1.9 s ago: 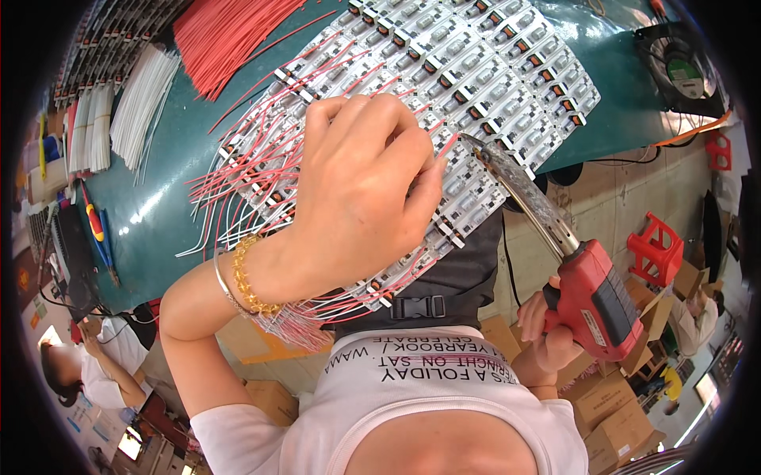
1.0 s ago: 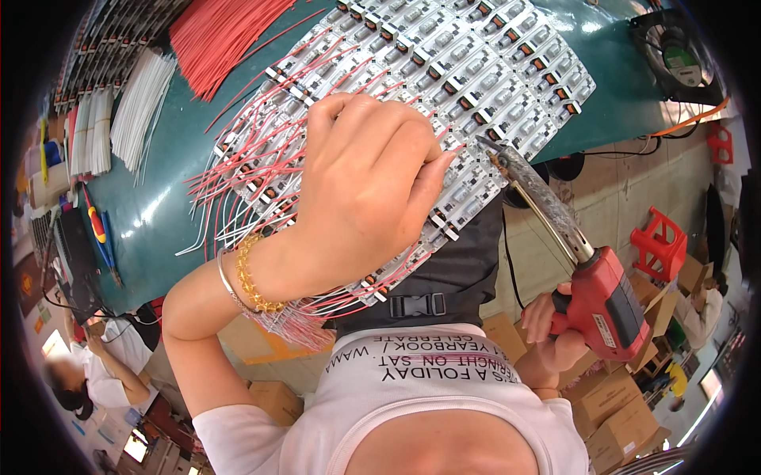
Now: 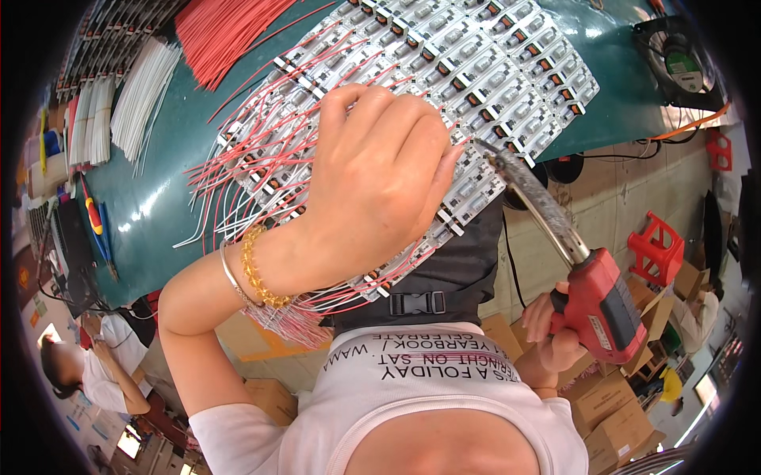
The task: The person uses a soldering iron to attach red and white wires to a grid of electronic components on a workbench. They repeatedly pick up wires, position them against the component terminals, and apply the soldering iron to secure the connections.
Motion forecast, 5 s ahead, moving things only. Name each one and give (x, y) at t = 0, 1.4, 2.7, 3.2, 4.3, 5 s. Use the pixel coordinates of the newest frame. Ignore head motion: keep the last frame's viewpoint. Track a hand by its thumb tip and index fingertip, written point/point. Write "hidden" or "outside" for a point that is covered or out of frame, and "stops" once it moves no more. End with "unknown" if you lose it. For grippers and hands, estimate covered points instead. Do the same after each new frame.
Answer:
red soldering gun: (591, 283) (613, 280) (601, 300) (588, 300) (596, 313) (599, 314)
small bunch of red wires: hidden (405, 125) (452, 160) (466, 178) (480, 194) (478, 192)
right hand: (568, 348)/(560, 269) (588, 340)/(576, 263) (581, 366)/(569, 281) (566, 356)/(557, 294) (577, 368)/(570, 298) (573, 360)/(565, 298)

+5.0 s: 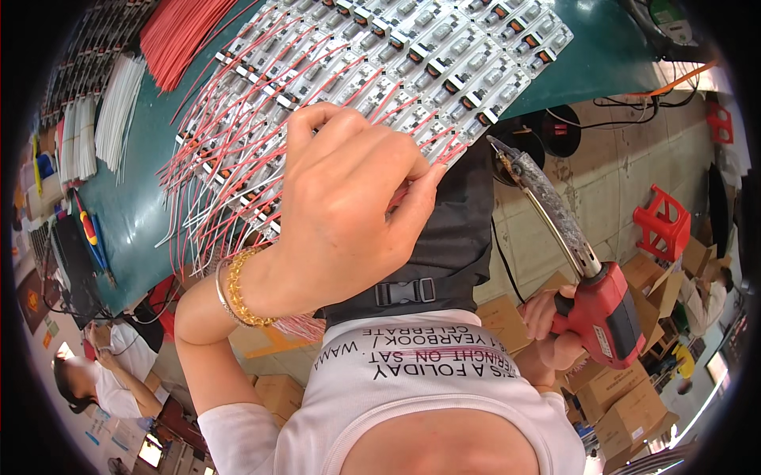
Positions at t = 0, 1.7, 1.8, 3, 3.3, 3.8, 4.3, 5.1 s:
red soldering gun: (601, 296) (649, 223) (648, 222) (644, 217) hidden (636, 69) (533, 44) (544, 45)
small bunch of white wires: hidden hidden hidden (84, 157) (160, 89) (229, 70) (235, 72) (238, 70)
left hand: (420, 168)/(412, 184) (121, 111)/(113, 106) (120, 113)/(113, 108) (120, 114)/(120, 116) (170, 65)/(172, 69) (264, 26)/(254, 35) (271, 24)/(260, 34) (274, 22)/(262, 34)
right hand: (572, 350)/(561, 278) (617, 287)/(605, 193) (617, 286)/(604, 191) (616, 264)/(614, 194) (696, 137)/(692, 98) (617, 170)/(602, 73) (528, 138)/(515, 107) (525, 152)/(532, 96)

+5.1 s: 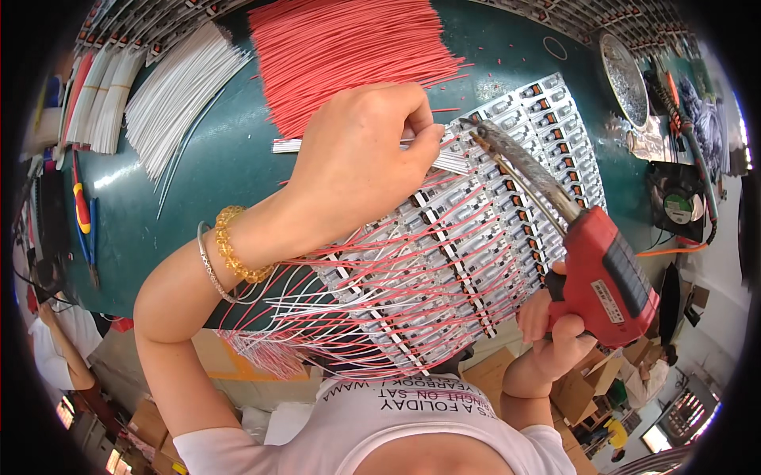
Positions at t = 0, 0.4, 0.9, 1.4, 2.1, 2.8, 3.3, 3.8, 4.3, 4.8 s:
red soldering gun: (597, 252) (593, 241) (613, 266) (609, 283) (598, 275) (593, 283) (592, 293) (579, 292) (586, 283) (598, 299)
left hand: (432, 131)/(411, 130) (429, 130)/(411, 130) (431, 129)/(412, 129) (432, 146)/(423, 140) (434, 145)/(429, 142) (443, 159)/(439, 158) (445, 158)/(437, 155) stops
right hand: (570, 324)/(570, 266) (581, 304)/(560, 265) (591, 339)/(580, 267) (587, 350)/(573, 280) (578, 342)/(566, 277) (579, 349)/(563, 287) (566, 359)/(556, 291) (553, 357)/(556, 286) (560, 352)/(555, 288) (573, 348)/(562, 288)

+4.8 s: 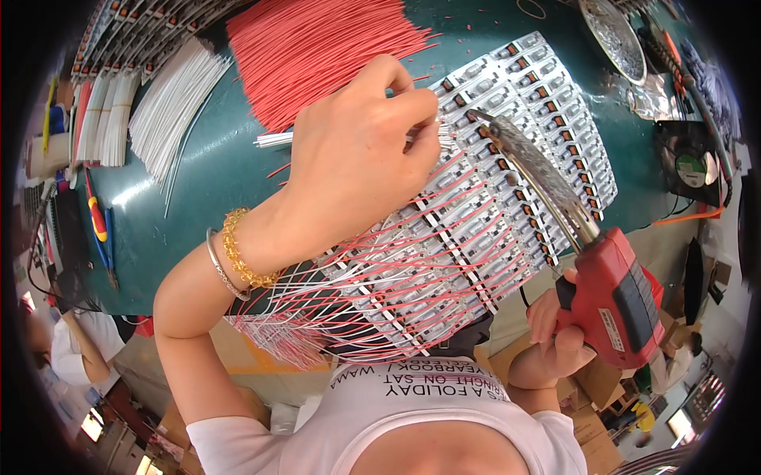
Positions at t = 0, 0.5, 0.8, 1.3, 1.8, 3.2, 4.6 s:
red soldering gun: (609, 271) (606, 280) (593, 267) (602, 274) (603, 287) (600, 299) (605, 304)
small bunch of white wires: (354, 139) (366, 160) (365, 160) (364, 158) (376, 175) (390, 185) (385, 188)
left hand: (425, 127)/(414, 124) (429, 149)/(425, 143) (432, 147)/(428, 144) (430, 147)/(428, 144) (438, 162)/(438, 160) (449, 173)/(446, 170) (445, 176)/(441, 172)
right hand: (582, 325)/(571, 261) (580, 346)/(566, 270) (571, 336)/(558, 273) (576, 343)/(567, 268) (583, 355)/(572, 278) (580, 357)/(570, 292) (581, 363)/(570, 291)

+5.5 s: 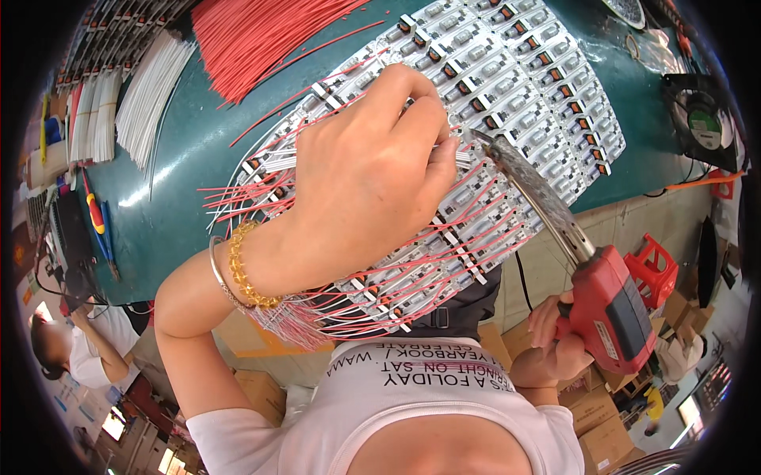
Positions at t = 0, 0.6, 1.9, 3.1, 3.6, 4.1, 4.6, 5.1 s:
red soldering gun: (602, 285) (612, 276) (620, 293) (621, 318) (607, 307) (607, 309) (617, 319) (605, 314)
small bunch of white wires: (360, 157) (350, 134) (367, 204) (366, 209) (386, 211) (386, 211) (392, 212) (400, 217)
left hand: (434, 142)/(426, 139) (406, 85)/(402, 72) (411, 176)/(402, 175) (402, 177)/(393, 174) (456, 176)/(452, 178) (452, 172)/(450, 176) (456, 184)/(458, 181) (470, 185)/(467, 190)
right hand: (574, 349)/(567, 277) (582, 344)/(573, 261) (592, 357)/(586, 274) (586, 367)/(590, 281) (581, 370)/(572, 286) (572, 367)/(569, 300) (589, 380)/(589, 290) (581, 374)/(572, 299)

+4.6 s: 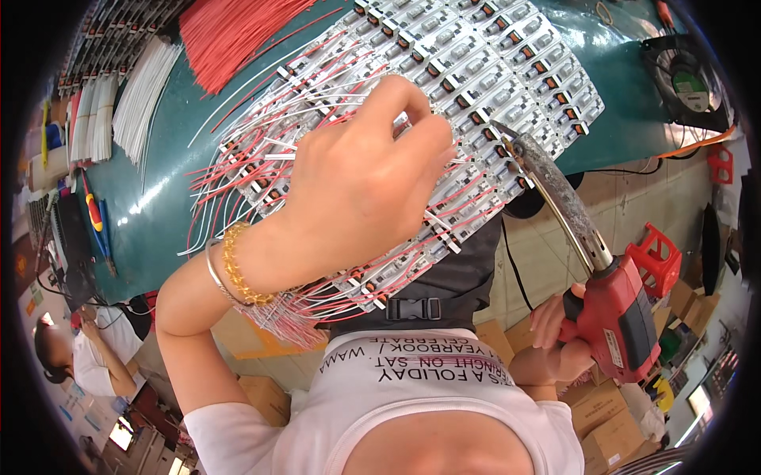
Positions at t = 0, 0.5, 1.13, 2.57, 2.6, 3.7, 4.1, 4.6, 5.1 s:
red soldering gun: (615, 293) (601, 290) (606, 291) (604, 296) (605, 295) (599, 311) (611, 308) (613, 315) hidden
small bunch of white wires: (359, 185) (368, 190) (368, 189) (384, 197) (380, 194) (405, 205) (402, 210) (406, 173) (433, 201)
left hand: (423, 154)/(422, 149) (438, 155)/(433, 158) (441, 155)/(438, 150) (441, 164)/(443, 162) (438, 161)/(440, 159) (463, 181)/(459, 185) (468, 186)/(463, 185) (456, 193)/(453, 195) (468, 191)/(466, 199)
right hand: (588, 362)/(582, 266) (578, 357)/(565, 277) (575, 359)/(570, 274) (572, 360)/(567, 279) (573, 359)/(568, 278) (568, 366)/(570, 303) (579, 366)/(576, 288) (585, 374)/(582, 298) unknown

